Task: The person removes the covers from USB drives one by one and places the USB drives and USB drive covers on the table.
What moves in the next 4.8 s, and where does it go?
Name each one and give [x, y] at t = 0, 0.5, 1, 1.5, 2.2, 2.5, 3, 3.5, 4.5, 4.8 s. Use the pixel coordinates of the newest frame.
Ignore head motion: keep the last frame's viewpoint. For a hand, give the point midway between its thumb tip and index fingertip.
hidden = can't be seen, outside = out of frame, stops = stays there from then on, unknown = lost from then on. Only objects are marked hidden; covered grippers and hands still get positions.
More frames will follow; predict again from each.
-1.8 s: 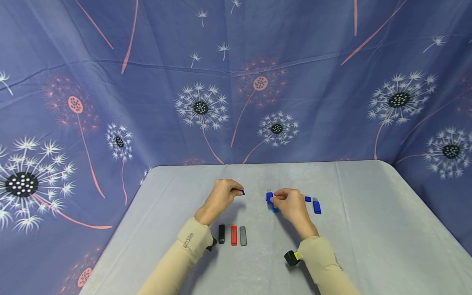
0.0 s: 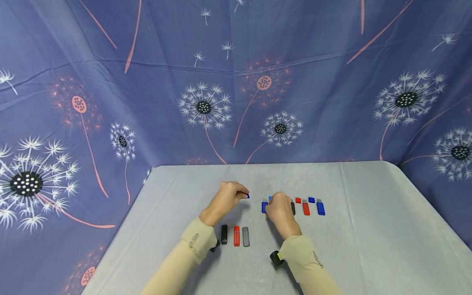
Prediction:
dark blue USB cap: [248, 196] [255, 196] [260, 199] stops
left hand: [254, 195] [261, 195] [264, 197] [266, 197] [265, 202] [268, 203] [263, 213] [252, 225] [237, 234] [231, 237]
right hand: [274, 211] [280, 208] [288, 207] [289, 207] [295, 203] [294, 209] [298, 217] [303, 225] [292, 234] [281, 239]

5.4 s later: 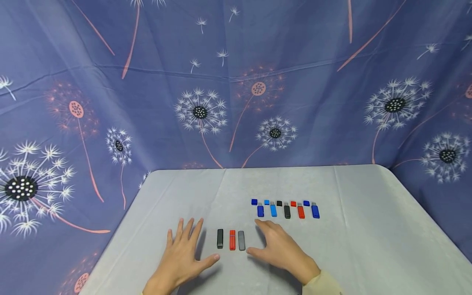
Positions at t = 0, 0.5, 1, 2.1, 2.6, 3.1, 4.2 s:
gray USB drive: [242, 242] [242, 242] [241, 241] [254, 235] [266, 233] [271, 233] [279, 238]
gray USB cap: [241, 233] [241, 233] [241, 233] [250, 234] [259, 230] [262, 231] [268, 238]
left hand: [213, 239] [207, 240] [207, 240] [226, 238] [250, 234] [267, 231] [277, 240]
right hand: [255, 238] [248, 242] [243, 240] [255, 242] [269, 240] [275, 237] [277, 243]

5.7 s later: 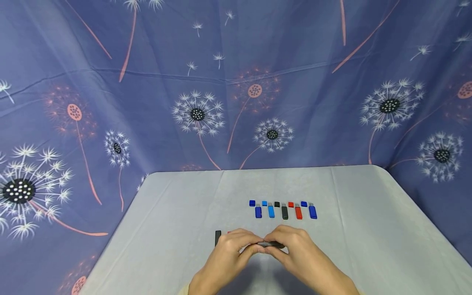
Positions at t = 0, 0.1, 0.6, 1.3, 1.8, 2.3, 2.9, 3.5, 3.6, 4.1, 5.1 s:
gray USB drive: [271, 244] [271, 245] [271, 251] [271, 251] [272, 253] [272, 253] [296, 226] [291, 207] [290, 203] [285, 193] [272, 194]
gray USB cap: [261, 243] [261, 244] [261, 249] [261, 250] [262, 252] [261, 252] [236, 230] [237, 213] [238, 212] [241, 201] [240, 190]
left hand: [271, 251] [271, 251] [271, 257] [270, 258] [270, 259] [268, 257] [243, 233] [242, 214] [242, 214] [246, 202] [245, 190]
right hand: [266, 251] [266, 252] [268, 259] [270, 259] [270, 259] [275, 258] [300, 233] [296, 211] [296, 209] [290, 196] [278, 192]

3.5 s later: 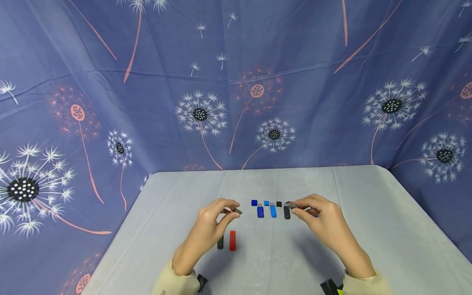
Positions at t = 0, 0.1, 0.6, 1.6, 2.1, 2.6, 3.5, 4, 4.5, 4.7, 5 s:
gray USB drive: [293, 206] [292, 202] [286, 193] [273, 193] [263, 198] [254, 207] [248, 209] stops
gray USB cap: [239, 211] [240, 210] [243, 200] [241, 189] [240, 191] [239, 198] [239, 203] stops
left hand: [244, 213] [244, 213] [248, 201] [247, 190] [247, 192] [245, 198] [246, 204] [247, 202] stops
right hand: [298, 210] [297, 208] [292, 195] [280, 191] [269, 197] [259, 205] [254, 208] stops

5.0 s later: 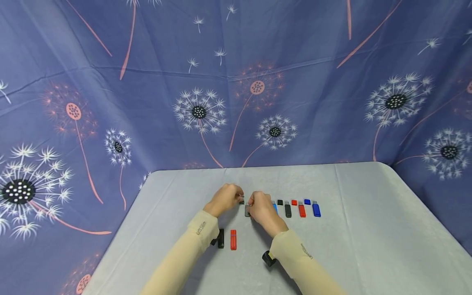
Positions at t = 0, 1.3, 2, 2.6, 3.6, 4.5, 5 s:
left hand: [247, 199] [246, 238] [249, 242] [238, 245] [212, 245] [204, 244] [209, 244]
right hand: [253, 210] [286, 237] [305, 240] [307, 239] [264, 237] [239, 241] [237, 241]

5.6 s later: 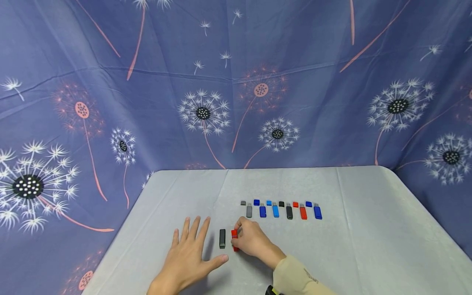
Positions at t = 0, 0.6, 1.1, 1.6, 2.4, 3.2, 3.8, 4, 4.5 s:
red USB drive: [235, 241] [251, 238] [264, 235] [275, 238] [275, 242] [277, 246] [276, 248] [277, 250] [280, 251]
red USB cap: [234, 233] [246, 233] [260, 230] [267, 236] [266, 238] [268, 243] [265, 246] stops
left hand: [221, 238] [241, 233] [263, 231] [276, 234] [277, 242] [280, 249] [277, 256] stops
right hand: [237, 240] [251, 243] [266, 240] [273, 244] [271, 248] [273, 253] [273, 257] [273, 258] [276, 259]

